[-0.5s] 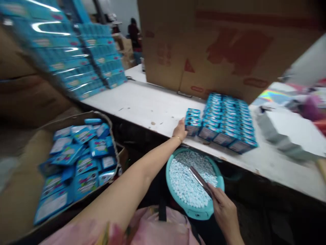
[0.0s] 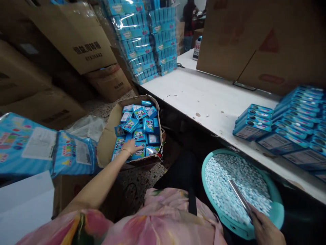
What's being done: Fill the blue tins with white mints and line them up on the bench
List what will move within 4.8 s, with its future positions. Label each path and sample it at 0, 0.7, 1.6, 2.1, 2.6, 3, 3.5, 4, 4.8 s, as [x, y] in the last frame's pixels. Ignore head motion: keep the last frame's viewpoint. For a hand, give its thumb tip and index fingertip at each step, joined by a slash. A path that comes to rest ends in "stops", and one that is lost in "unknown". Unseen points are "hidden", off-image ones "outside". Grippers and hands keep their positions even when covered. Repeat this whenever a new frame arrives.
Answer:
metal scoop: [240, 197] [251, 201] [226, 173] [256, 185] [257, 184] [264, 189] [225, 173] [249, 179] [252, 195]
blue mint tin: [137, 150] [190, 176] [204, 173] [228, 169] [229, 171] [231, 169] [215, 156] [227, 166] [224, 162]
left hand: [145, 142]/[140, 139] [196, 174]/[198, 164] [207, 172]/[210, 166] [231, 178]/[235, 167] [229, 178]/[234, 167] [230, 175]/[233, 165] [218, 164]/[216, 152] [227, 172]/[231, 162] [223, 169]/[225, 159]
right hand: [251, 214]/[246, 203] [270, 217]/[259, 209] [236, 185]/[230, 178] [280, 204]/[265, 193] [284, 200]/[271, 192] [293, 213]/[275, 203] [235, 185]/[230, 180] [274, 196]/[261, 187] [268, 207]/[257, 200]

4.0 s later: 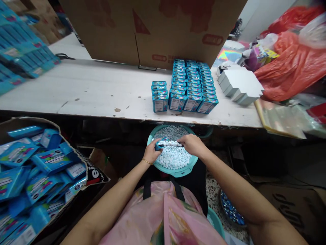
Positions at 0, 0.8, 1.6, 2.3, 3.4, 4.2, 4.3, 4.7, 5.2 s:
metal scoop: [172, 144] [182, 150] [171, 145] [171, 143] [173, 143] [182, 148] [179, 152] [168, 148] [171, 146]
blue mint tin: [160, 144] [157, 143] [159, 144] [160, 143] [157, 144] [157, 143] [154, 143] [148, 142] [161, 146]
left hand: [161, 149]/[161, 139] [158, 149]/[157, 139] [161, 149]/[160, 139] [162, 149]/[162, 139] [159, 149]/[157, 139] [158, 148]/[157, 139] [156, 148]/[154, 139] [152, 147]/[148, 138] [162, 151]/[162, 141]
right hand: [185, 144]/[179, 143] [190, 150]/[185, 151] [182, 145]/[177, 146] [183, 143]/[179, 145] [182, 145]/[177, 145] [193, 148]/[188, 149] [187, 151]/[183, 151] [176, 151]/[173, 150] [183, 145]/[179, 146]

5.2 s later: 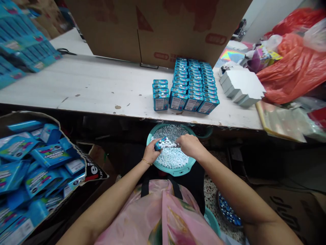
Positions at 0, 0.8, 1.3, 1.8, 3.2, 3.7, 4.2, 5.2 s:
metal scoop: [170, 145] [186, 142] [183, 150] [183, 152] hidden hidden hidden hidden
blue mint tin: [160, 144] [161, 144] [155, 135] [159, 108] [159, 103] stops
blue mint tin: hidden hidden hidden hidden outside [86, 201] [129, 173] [164, 147]
left hand: [161, 149]/[161, 139] [163, 149]/[161, 140] [155, 139]/[153, 129] [159, 110]/[152, 101] [16, 199]/[5, 197] [63, 220]/[66, 200] [117, 171]/[125, 162] [165, 142]/[164, 139]
right hand: [183, 144]/[179, 145] [197, 145]/[192, 143] [193, 152]/[188, 150] [192, 155]/[187, 154] unknown

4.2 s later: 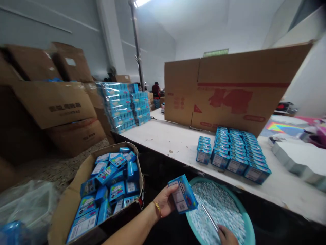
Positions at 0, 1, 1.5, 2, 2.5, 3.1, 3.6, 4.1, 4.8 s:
metal scoop: hidden hidden [224, 198] [220, 193] [209, 204] [220, 196] [215, 190] [216, 192] [216, 194]
blue mint tin: [183, 194] [207, 197] [204, 191] [209, 196] [198, 183] [200, 186] [204, 192] [195, 181] [202, 190]
left hand: [177, 186]/[180, 184] [208, 191]/[207, 189] [207, 197]/[205, 188] [211, 202]/[211, 192] [200, 187]/[197, 181] [202, 190]/[200, 182] [207, 198]/[206, 188] [198, 186]/[194, 179] [204, 196]/[203, 187]

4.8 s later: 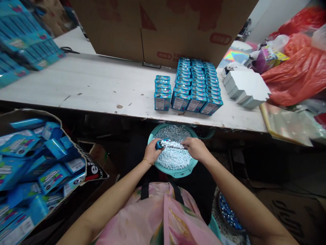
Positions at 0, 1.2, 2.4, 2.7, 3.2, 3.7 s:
metal scoop: [174, 144] [169, 147] [171, 146] [179, 144] [186, 148] [181, 119]
blue mint tin: [161, 144] [149, 139] [164, 145] [161, 147] [159, 108] [161, 104]
left hand: [163, 148]/[161, 140] [152, 143]/[148, 137] [166, 150]/[165, 142] [163, 151]/[162, 142] [161, 113]/[156, 103] [158, 107]/[162, 93]
right hand: [188, 146]/[182, 147] [179, 150]/[176, 149] [183, 148]/[180, 150] [195, 146]/[189, 146] [199, 152]/[192, 151] [193, 125]/[187, 120]

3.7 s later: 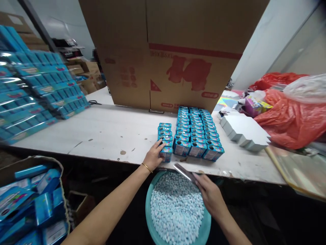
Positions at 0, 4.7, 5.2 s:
metal scoop: [185, 173] [178, 204] [183, 202]
blue mint tin: [166, 154] [173, 131] [173, 131]
blue mint tin: hidden [138, 225] [165, 200]
left hand: [162, 157]/[166, 144] [139, 234]/[139, 209] [167, 209]/[167, 194]
right hand: [198, 183]/[191, 175] [185, 211]/[178, 208] [200, 211]/[191, 209]

